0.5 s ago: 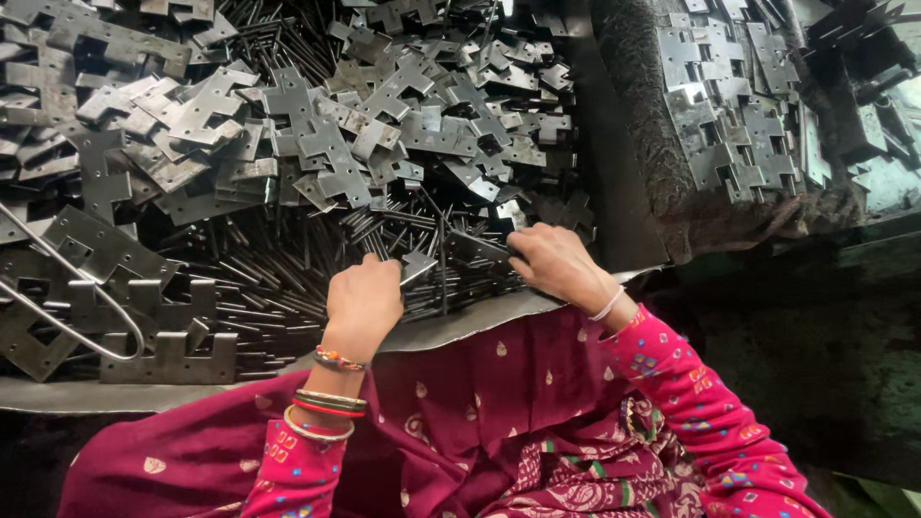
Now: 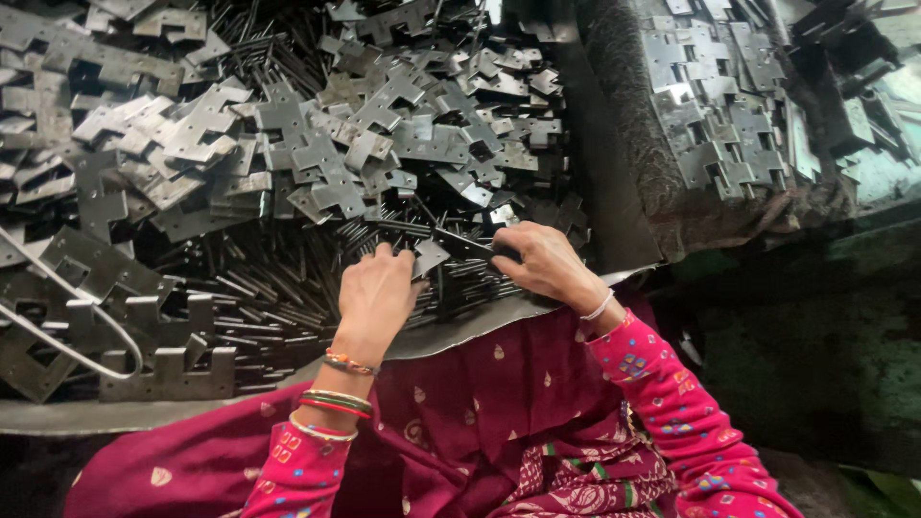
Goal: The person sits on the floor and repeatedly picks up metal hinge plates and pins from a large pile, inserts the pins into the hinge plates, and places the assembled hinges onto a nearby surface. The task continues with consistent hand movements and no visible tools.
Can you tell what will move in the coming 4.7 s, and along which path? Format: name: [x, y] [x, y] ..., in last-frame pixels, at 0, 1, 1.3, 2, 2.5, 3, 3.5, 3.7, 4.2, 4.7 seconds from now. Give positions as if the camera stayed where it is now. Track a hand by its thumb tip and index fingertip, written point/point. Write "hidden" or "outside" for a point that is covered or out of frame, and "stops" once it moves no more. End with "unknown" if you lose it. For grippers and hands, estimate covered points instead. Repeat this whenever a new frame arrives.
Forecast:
notched steel hinge plate: [424, 259] [274, 240] [276, 229] [332, 231] [341, 226] [339, 214] [397, 232] [477, 170] [661, 1] outside
notched steel hinge plate: [471, 242] [468, 227] [463, 221] [399, 192] [356, 230] [374, 219] [420, 229] [501, 163] outside outside
thin steel hinge pin: hidden [325, 249] [313, 231] [373, 248] hidden hidden hidden hidden hidden hidden
left hand: [422, 286]/[405, 270] [297, 221]/[293, 207] [296, 209]/[311, 196] [366, 228]/[368, 213] [337, 210]/[371, 210] [356, 215]/[379, 212] [370, 213]/[405, 215] [382, 223]/[400, 222] [423, 259]/[413, 244] [424, 262]/[413, 245]
right hand: [495, 262]/[500, 248] [496, 243]/[498, 235] [492, 239]/[490, 238] [426, 223]/[428, 221] [381, 251]/[391, 236] [412, 248]/[404, 230] [432, 251]/[425, 237] [511, 186]/[505, 185] outside/[688, 5] outside

